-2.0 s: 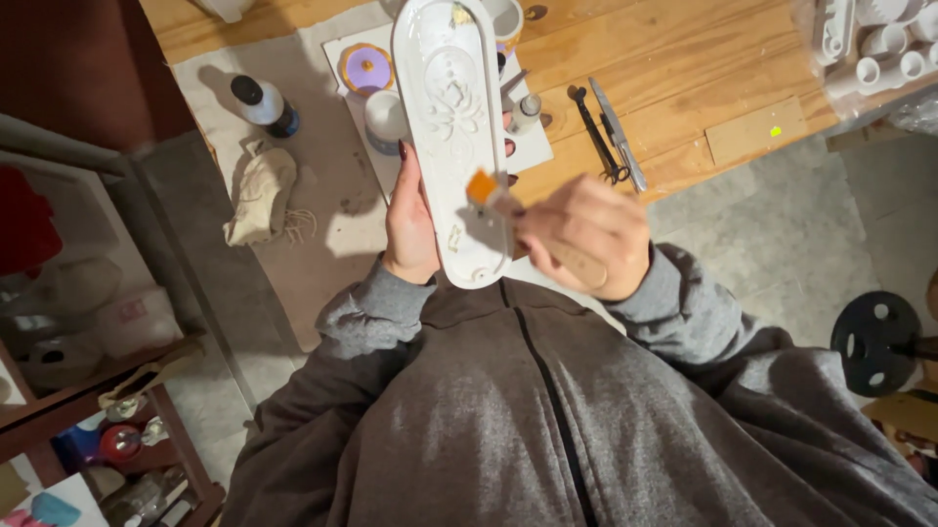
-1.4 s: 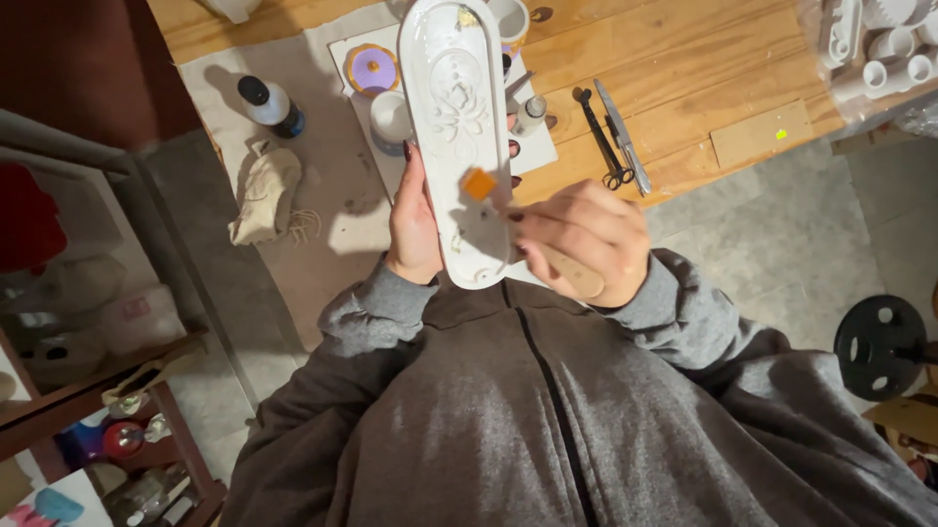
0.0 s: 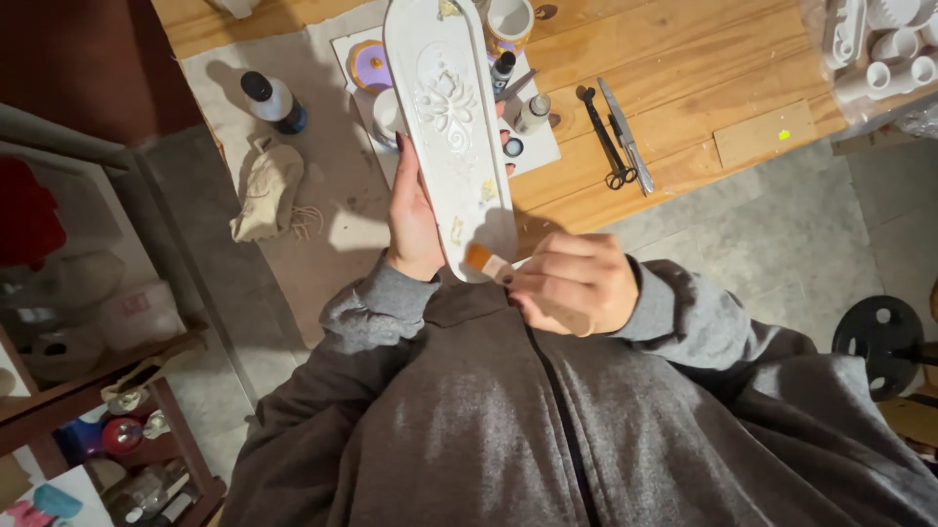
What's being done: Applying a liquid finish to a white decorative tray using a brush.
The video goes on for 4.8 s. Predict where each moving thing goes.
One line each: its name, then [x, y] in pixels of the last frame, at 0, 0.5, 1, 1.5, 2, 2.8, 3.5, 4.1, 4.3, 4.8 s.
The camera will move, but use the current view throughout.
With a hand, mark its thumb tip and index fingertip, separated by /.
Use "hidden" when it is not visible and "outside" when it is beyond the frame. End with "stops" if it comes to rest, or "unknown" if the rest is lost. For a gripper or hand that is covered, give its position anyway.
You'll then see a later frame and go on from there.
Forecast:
white oval decorative tray: [450, 126] [450, 124] [433, 123] [412, 134] [408, 128] [419, 130] [421, 129] [413, 130] [418, 130] [425, 132]
flat wooden brush with orange bristles: [528, 290] [521, 240] [575, 247] [544, 156] [546, 145] [569, 156] [515, 245] [526, 276] [515, 232] [518, 201]
left hand: [398, 133]/[467, 95] [395, 131]/[466, 94] [384, 133]/[444, 88] [358, 137]/[428, 96] [352, 134]/[417, 90] [366, 130]/[428, 90] [370, 137]/[443, 97] [364, 141]/[428, 92] [368, 145]/[430, 97] [390, 154]/[431, 108]
right hand: [516, 282]/[521, 275] [516, 254]/[513, 242] [585, 236]/[584, 235] [535, 147]/[539, 147] [536, 140]/[539, 137] [581, 146]/[578, 147] [513, 253]/[510, 243] [518, 266]/[520, 261] [514, 249]/[509, 232] [510, 210]/[511, 190]

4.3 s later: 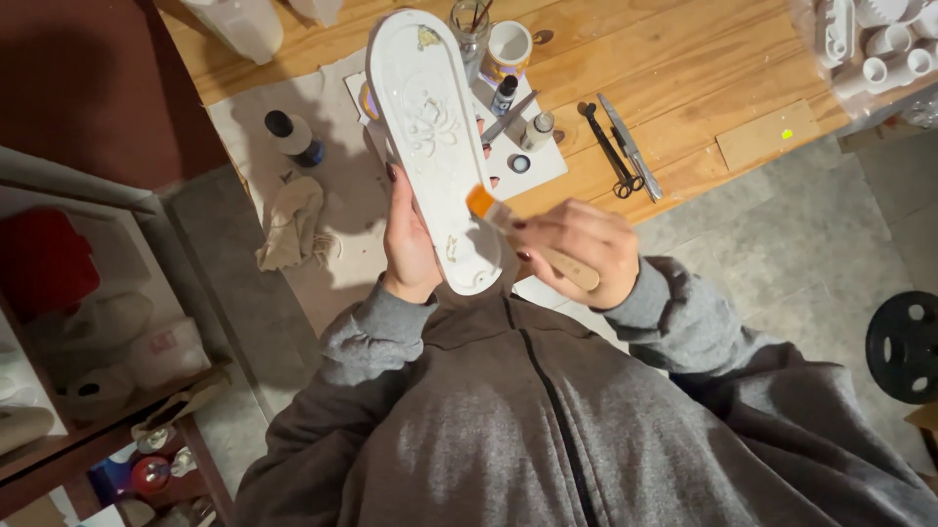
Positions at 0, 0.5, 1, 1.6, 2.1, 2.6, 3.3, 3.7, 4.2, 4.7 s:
flat wooden brush with orange bristles: [532, 239] [534, 208] [514, 260] [524, 275] [519, 286] [532, 262] [577, 242] [528, 277] [527, 272] [538, 274]
left hand: [390, 167]/[445, 120] [411, 173]/[446, 130] [407, 171]/[444, 134] [418, 185]/[457, 143] [415, 185]/[463, 150] [402, 178]/[461, 135] [395, 175]/[457, 130] [385, 173]/[446, 124] stops
right hand: [532, 255]/[526, 238] [526, 218]/[526, 198] [520, 275]/[504, 253] [518, 287]/[510, 272] [512, 299]/[503, 286] [533, 261]/[522, 266] [568, 237]/[557, 236] [531, 268]/[522, 273] [526, 267]/[519, 270] [529, 270]/[523, 276]

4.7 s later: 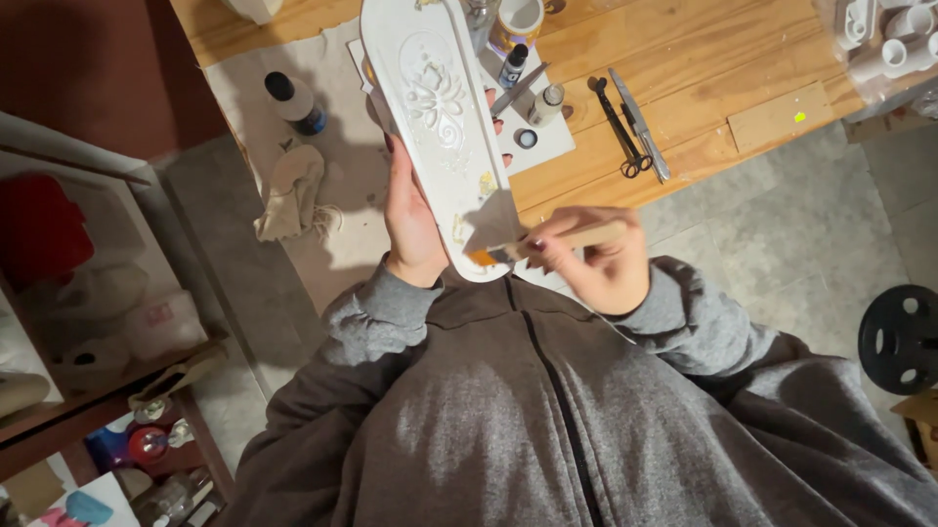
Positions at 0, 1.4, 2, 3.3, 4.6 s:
white oval decorative tray: [440, 124] [425, 112] [443, 113] [459, 124] [443, 117]
flat wooden brush with orange bristles: [547, 243] [556, 132] [679, 134] [593, 186] [598, 252]
left hand: [388, 138]/[451, 87] [381, 123]/[431, 84] [397, 128]/[441, 100] [409, 135]/[455, 107] [395, 129]/[439, 95]
right hand: [537, 239]/[531, 246] [549, 128]/[552, 123] [681, 139]/[680, 128] [597, 197]/[598, 184] [594, 254]/[594, 243]

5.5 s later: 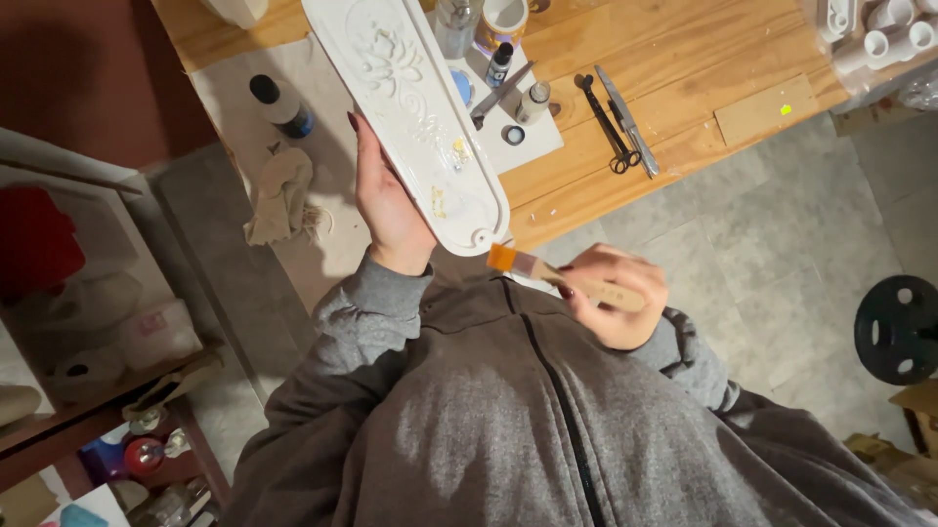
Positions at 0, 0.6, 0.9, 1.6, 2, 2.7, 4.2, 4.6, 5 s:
white oval decorative tray: [403, 102] [407, 99] [404, 98] [404, 100] [412, 103] [398, 93] [389, 98] [372, 115] [383, 108]
flat wooden brush with orange bristles: [566, 280] [554, 299] [555, 297] [600, 295] [611, 294] [543, 287] [565, 285] [565, 133] [537, 119]
left hand: [354, 120]/[396, 76] [354, 113]/[398, 70] [352, 117]/[396, 75] [350, 118]/[396, 75] [361, 120]/[402, 75] [346, 118]/[391, 71] [337, 117]/[377, 74] [323, 134]/[354, 89] [332, 127]/[373, 88]
right hand: [569, 282]/[575, 270] [545, 298]/[551, 286] [548, 298]/[553, 287] [597, 292]/[605, 286] [611, 289]/[618, 282] [544, 291]/[544, 284] [573, 287]/[574, 282] [561, 132]/[562, 126] [528, 123]/[529, 115]

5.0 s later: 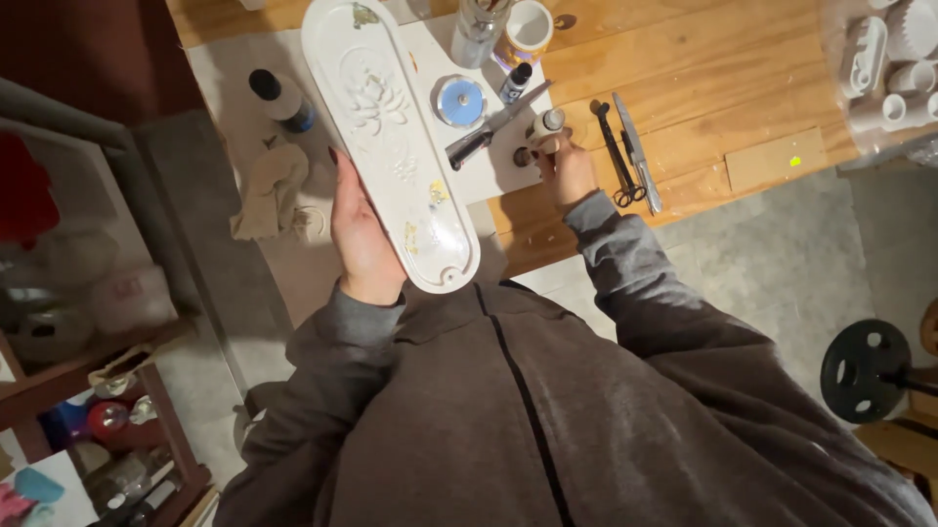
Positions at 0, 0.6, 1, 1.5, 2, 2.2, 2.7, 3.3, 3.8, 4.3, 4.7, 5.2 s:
white oval decorative tray: [390, 141] [425, 139] [472, 161] [481, 185] [480, 180] [481, 184] [480, 171] [485, 172] [513, 185] [525, 191] stops
flat wooden brush with orange bristles: [548, 149] [658, 140] [530, 298] [527, 274] [518, 346] [515, 336] [517, 355] [583, 299] [534, 287] [567, 223] [586, 194] [596, 190]
left hand: [333, 156]/[382, 117] [316, 152]/[412, 108] [349, 156]/[455, 133] [358, 171]/[465, 154] [348, 170]/[463, 152] [348, 170]/[463, 151] [348, 153]/[463, 135] [353, 157]/[469, 136] [373, 173]/[491, 155] [384, 182]/[508, 172] [397, 184]/[508, 175] [393, 179]/[505, 167]
right hand: [538, 152]/[540, 145] [666, 137]/[669, 135] [544, 314]/[549, 297] [524, 290]/[520, 278] [509, 349]/[507, 342] [507, 354]/[505, 346] [510, 370]/[512, 366] [573, 324]/[568, 319] [541, 303]/[516, 292] [568, 249]/[547, 239] [596, 193]/[568, 176] [591, 205]/[577, 185]

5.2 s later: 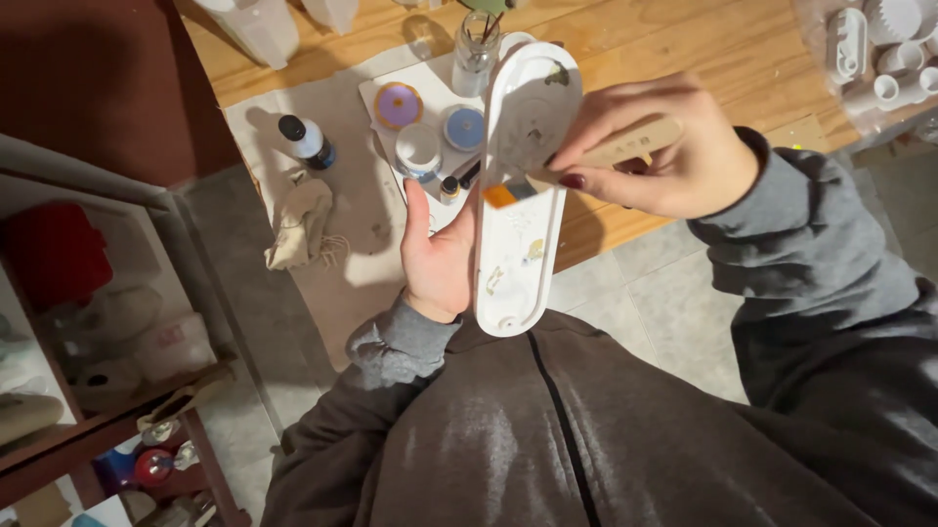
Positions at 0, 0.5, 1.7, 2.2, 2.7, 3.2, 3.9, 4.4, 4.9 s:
white oval decorative tray: [526, 189] [524, 189] [508, 182] [493, 186] [490, 198] [476, 184] [473, 184] [480, 193] [485, 201]
flat wooden brush with orange bristles: [583, 162] [614, 92] [671, 30] [667, 74] [578, 118] [581, 193] [584, 253] [528, 177] [528, 171]
left hand: [408, 186]/[507, 167] [407, 182]/[512, 162] [387, 180]/[497, 155] [377, 187]/[484, 160] [379, 199]/[476, 167] [365, 195]/[461, 159] [364, 192]/[459, 158] [375, 201]/[465, 172] [379, 208]/[470, 180]
right hand: [581, 176]/[566, 161] [599, 102]/[593, 92] [655, 24]/[650, 24] [658, 61]/[661, 45] [575, 132]/[575, 113] [578, 196]/[574, 183] [582, 247]/[574, 234] [535, 189]/[522, 166] [541, 198]/[527, 171]

